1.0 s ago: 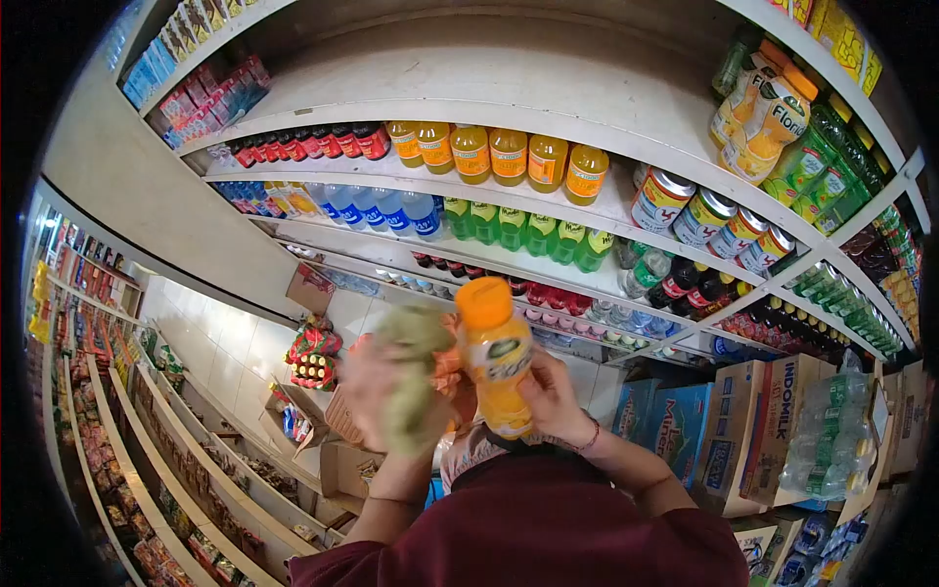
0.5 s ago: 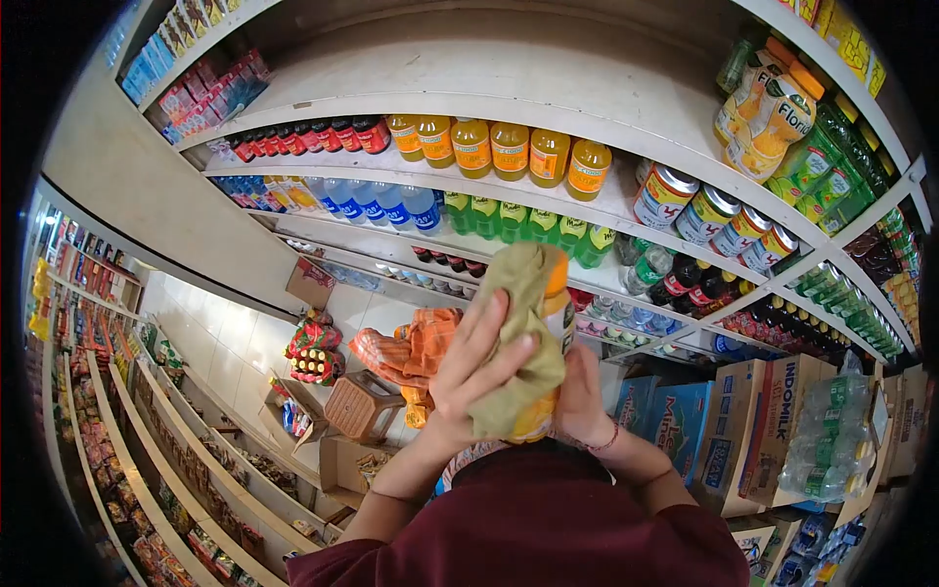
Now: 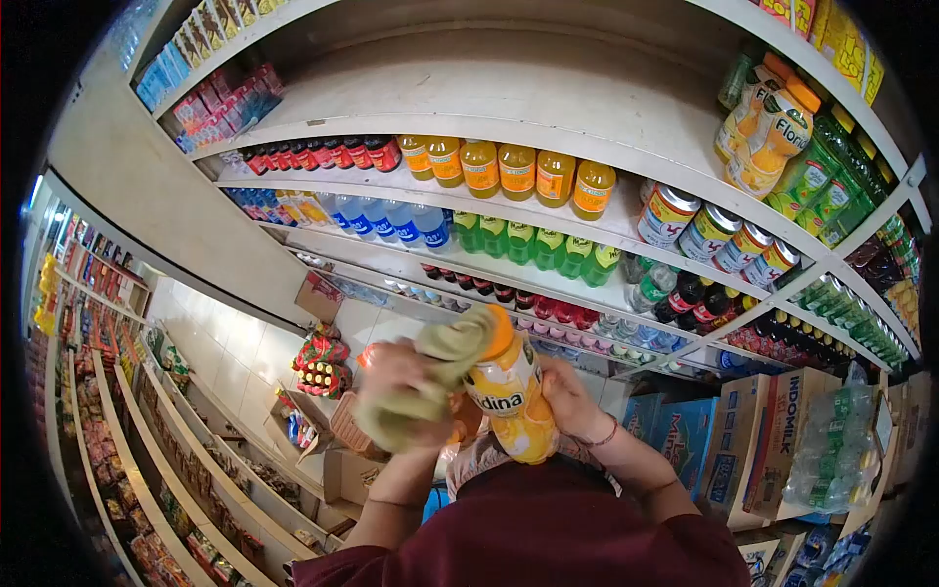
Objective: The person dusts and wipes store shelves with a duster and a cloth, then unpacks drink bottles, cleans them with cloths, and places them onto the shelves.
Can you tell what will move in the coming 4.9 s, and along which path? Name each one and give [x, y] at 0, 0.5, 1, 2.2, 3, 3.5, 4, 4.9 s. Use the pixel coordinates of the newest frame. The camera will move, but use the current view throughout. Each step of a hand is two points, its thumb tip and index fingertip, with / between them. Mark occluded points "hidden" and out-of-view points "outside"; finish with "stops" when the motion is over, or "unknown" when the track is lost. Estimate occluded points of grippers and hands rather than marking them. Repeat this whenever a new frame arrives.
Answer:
Floridina orange juice bottle: [508, 389] [517, 374] [603, 310] [603, 360] [585, 290] [711, 107] [736, 110] [706, 134]
olive green cloth: [421, 382] [412, 411] [509, 406] [489, 364] [514, 328] [672, 163] [673, 172] [367, 297]
left hand: [440, 412]/[411, 375] [470, 365]/[438, 347] [502, 405]/[498, 374] [507, 355]/[506, 332] [556, 361]/[566, 265] [702, 143]/[698, 83] [736, 140]/[719, 108] [342, 296]/[341, 266]
right hand: [540, 384]/[499, 359] [529, 401]/[503, 363] [644, 311]/[586, 290] [529, 384]/[578, 318] [583, 346]/[604, 260] [777, 176]/[814, 154] [763, 178]/[794, 161] [591, 285]/[596, 265]

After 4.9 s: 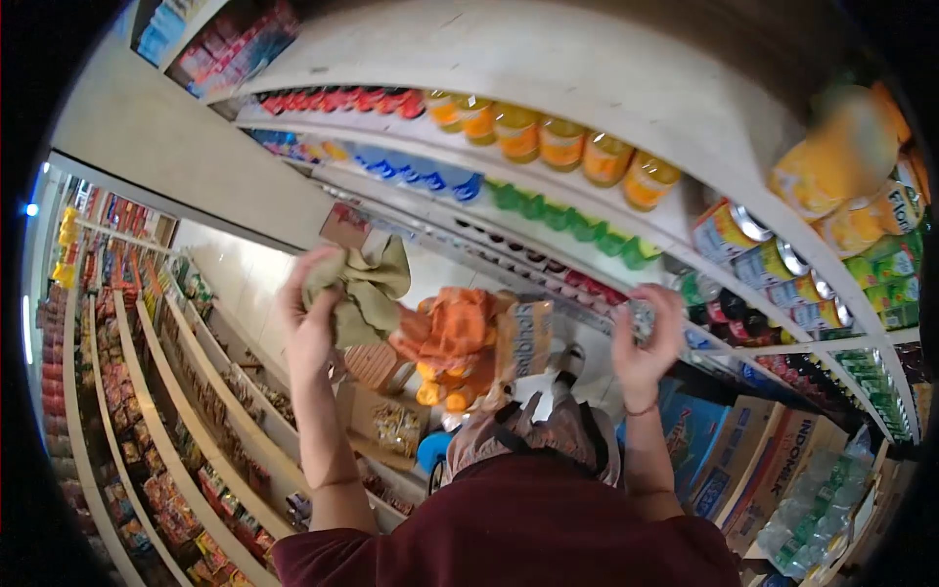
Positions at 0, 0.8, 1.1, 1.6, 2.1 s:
olive green cloth: [364, 291] [349, 336] [377, 353] [376, 369] [423, 430]
orange checked cloth: [448, 330] [358, 298] [391, 312] [428, 341] [428, 341]
Floridina orange juice bottle: hidden [483, 337] [491, 349] [501, 447] [416, 476]
left hand: [336, 289]/[335, 255] [363, 327]/[352, 319] [394, 351]/[375, 335] [386, 378]/[371, 343] [418, 442]/[422, 415]
right hand: [628, 307]/[639, 288] [482, 348]/[491, 322] [485, 356]/[501, 337] [545, 416]/[516, 396] [449, 439]/[436, 423]

